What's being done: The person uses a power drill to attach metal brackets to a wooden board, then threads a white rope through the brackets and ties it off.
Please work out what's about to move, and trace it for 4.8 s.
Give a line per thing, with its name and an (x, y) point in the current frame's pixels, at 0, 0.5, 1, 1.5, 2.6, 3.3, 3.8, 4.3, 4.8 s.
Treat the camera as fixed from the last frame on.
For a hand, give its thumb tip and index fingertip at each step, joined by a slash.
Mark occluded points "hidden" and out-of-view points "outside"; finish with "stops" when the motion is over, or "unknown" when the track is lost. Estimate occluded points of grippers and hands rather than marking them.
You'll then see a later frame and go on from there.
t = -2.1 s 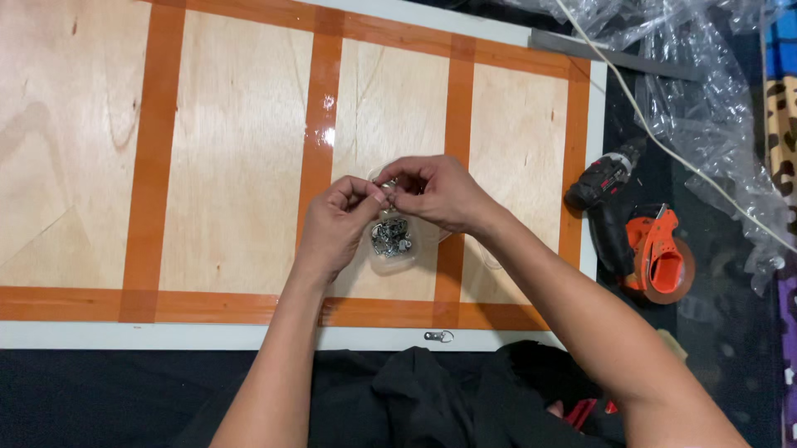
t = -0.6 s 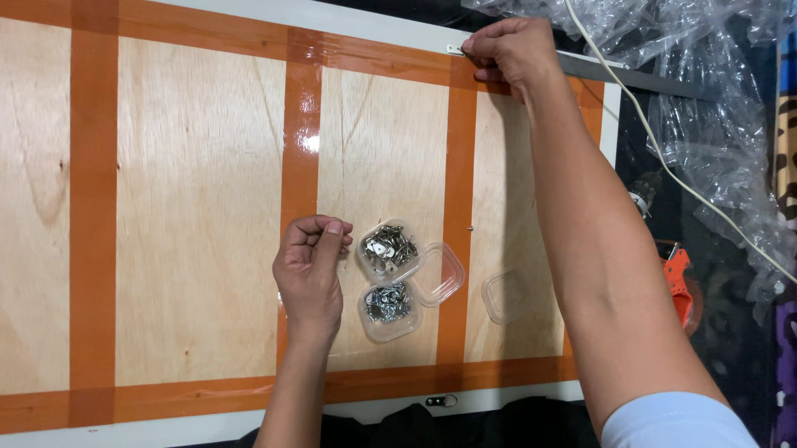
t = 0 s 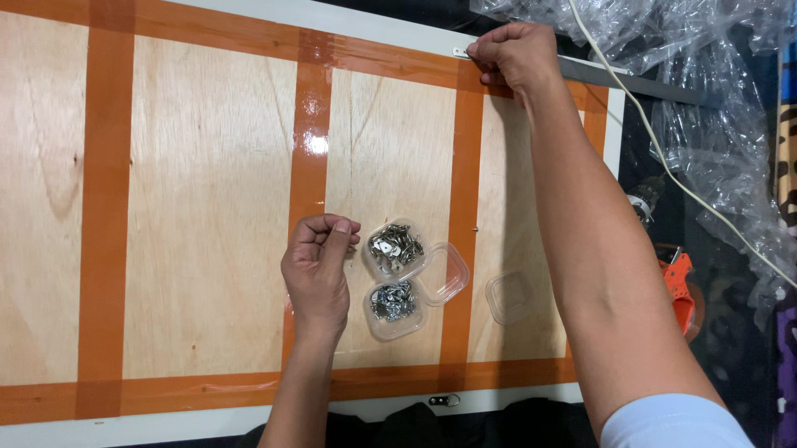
black cordless power drill: (640, 207) (640, 207) (640, 207) (624, 248) (543, 349) (566, 368) (619, 299) (559, 147) (541, 84)
small metal screw: hidden hidden hidden hidden (395, 243) (409, 243) (481, 146) hidden hidden
left hand: (344, 225)/(345, 224) (344, 225)/(347, 225) (356, 231)/(357, 225) (373, 240)/(373, 231) (376, 247)/(395, 237) (395, 246)/(407, 236) (468, 146)/(481, 148) (470, 71)/(483, 71) (478, 86)/(464, 53)
right hand: (470, 46)/(479, 46) (472, 46)/(481, 45) (582, 162)/(590, 146) (599, 270)/(629, 251) (503, 333)/(502, 310) (506, 339)/(503, 318) (548, 278)/(556, 256) (533, 167)/(540, 154) (535, 115)/(537, 106)

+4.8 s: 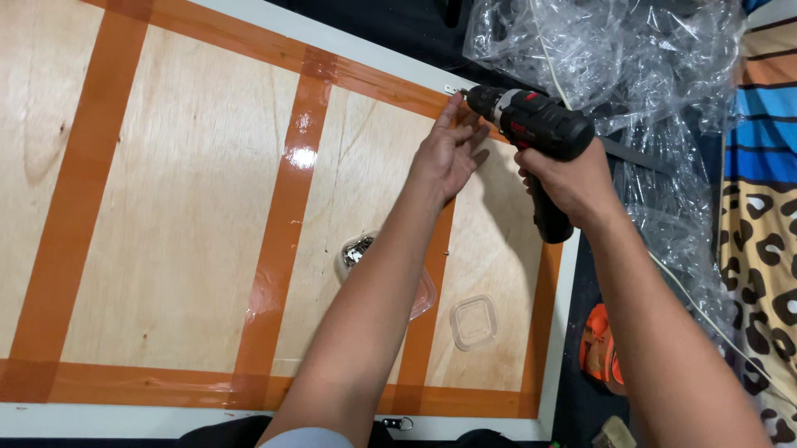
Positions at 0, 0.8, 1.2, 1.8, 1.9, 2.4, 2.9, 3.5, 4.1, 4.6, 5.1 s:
black cordless power drill: (538, 122) (533, 104) (535, 102) (533, 88) (534, 81) (504, 31) (472, 20) (473, 24) (479, 21) (492, 20) (489, 19)
left hand: (468, 127)/(457, 97) (477, 131)/(458, 96) (476, 134)/(456, 99) (479, 134)/(454, 99) (479, 133)/(454, 100) (484, 135)/(477, 105) (500, 164)/(486, 109) (498, 167)/(477, 108) stops
right hand: (521, 157)/(522, 149) (525, 140)/(524, 128) (529, 140)/(528, 127) (529, 128)/(532, 120) (531, 123)/(534, 116) (512, 78)/(518, 74) (486, 69)/(498, 58) (496, 74)/(513, 70) (504, 68)/(516, 68) (514, 69)/(523, 60) (511, 67)/(525, 63)

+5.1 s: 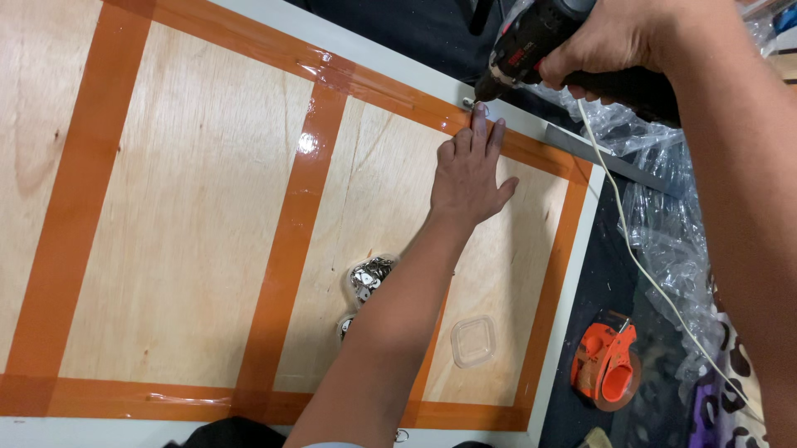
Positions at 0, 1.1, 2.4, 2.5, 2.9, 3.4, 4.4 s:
black cordless power drill: (538, 34) (535, 38) (535, 43) (536, 44) (530, 45) (528, 44) (519, 47)

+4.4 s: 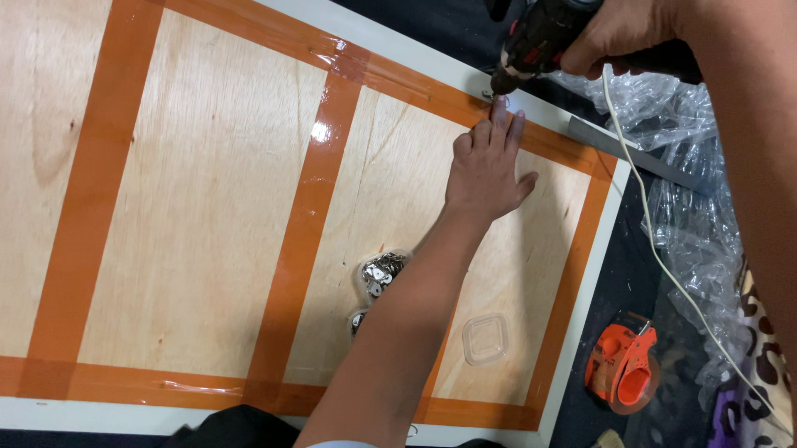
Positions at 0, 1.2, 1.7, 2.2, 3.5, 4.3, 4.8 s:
black cordless power drill: (548, 32) (743, 343) (659, 358) (626, 351) (510, 400) (517, 398) (516, 398)
small metal screw: (467, 271) (467, 271) hidden hidden (403, 277) (402, 275) (391, 285)
left hand: (532, 175)/(516, 112) (488, 176)/(480, 109) (469, 253)/(479, 221) (477, 265)/(472, 263) (390, 276)/(399, 270) (388, 275)/(398, 270) (382, 282)/(388, 282)
right hand: (574, 80)/(585, 69) (662, 348)/(656, 310) (609, 355)/(606, 338) (583, 353)/(574, 335) (466, 437)/(455, 391) (480, 435)/(468, 392) (480, 445)/(464, 403)

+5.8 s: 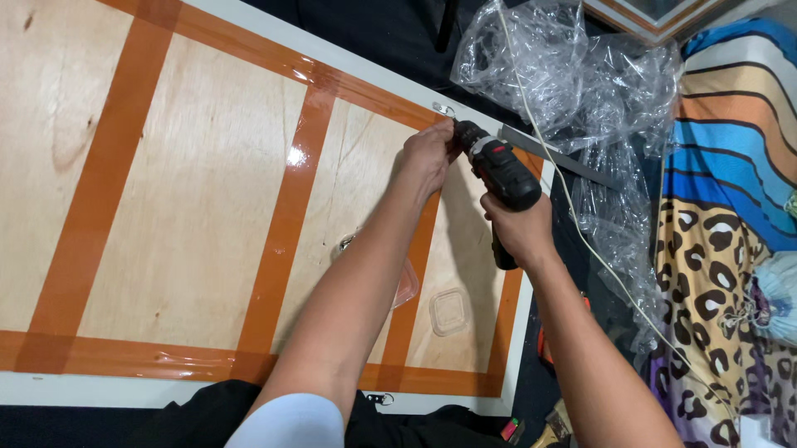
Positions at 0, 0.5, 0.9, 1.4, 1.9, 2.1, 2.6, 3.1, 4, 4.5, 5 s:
black cordless power drill: (501, 171) (507, 142) (513, 134) (517, 114) (503, 72) (494, 58) (472, 37) (454, 39) (456, 42) (457, 43) (465, 43)
small metal screw: (432, 156) (447, 109) (443, 107) (439, 104) stops
left hand: (444, 126)/(458, 121) (455, 138)/(444, 114) (464, 141)/(443, 110) (472, 138)/(442, 109) (483, 145)/(467, 118) (482, 148)/(468, 122) (486, 153)/(461, 110) (430, 130)/(426, 77) (427, 127)/(434, 75) stops
right hand: (488, 199)/(492, 186) (492, 171)/(493, 164) (499, 165)/(499, 158) (505, 147)/(506, 142) (501, 110)/(501, 107) (496, 99)/(498, 91) (486, 79)/(494, 78) (476, 75)/(482, 70) (474, 75)/(479, 65) (480, 76)/(483, 65) (482, 77)/(489, 67)

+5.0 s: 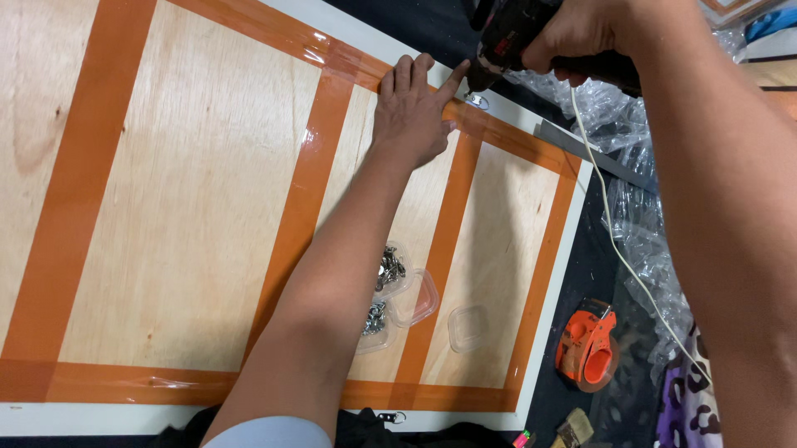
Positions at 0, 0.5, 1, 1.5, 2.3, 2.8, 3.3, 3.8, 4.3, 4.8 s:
black cordless power drill: (516, 25) (521, 27) (519, 29) (522, 32) (522, 35) (526, 40) (522, 42) (658, 42) (521, 335) (525, 377)
left hand: (450, 124)/(466, 62) (451, 125)/(466, 60) (452, 127)/(462, 59) (450, 127)/(461, 58) (450, 126)/(460, 58) (448, 126)/(457, 60) (446, 127)/(455, 61) (447, 124)/(455, 74) (447, 177)/(461, 113) (383, 383)/(347, 286)
right hand: (531, 71)/(540, 59) (534, 74)/(542, 61) (539, 75)/(549, 64) (540, 79)/(549, 64) (538, 79)/(549, 63) (543, 83)/(555, 64) (541, 82)/(551, 62) (607, 90)/(624, 57) (520, 379)/(544, 342) (525, 382)/(565, 347)

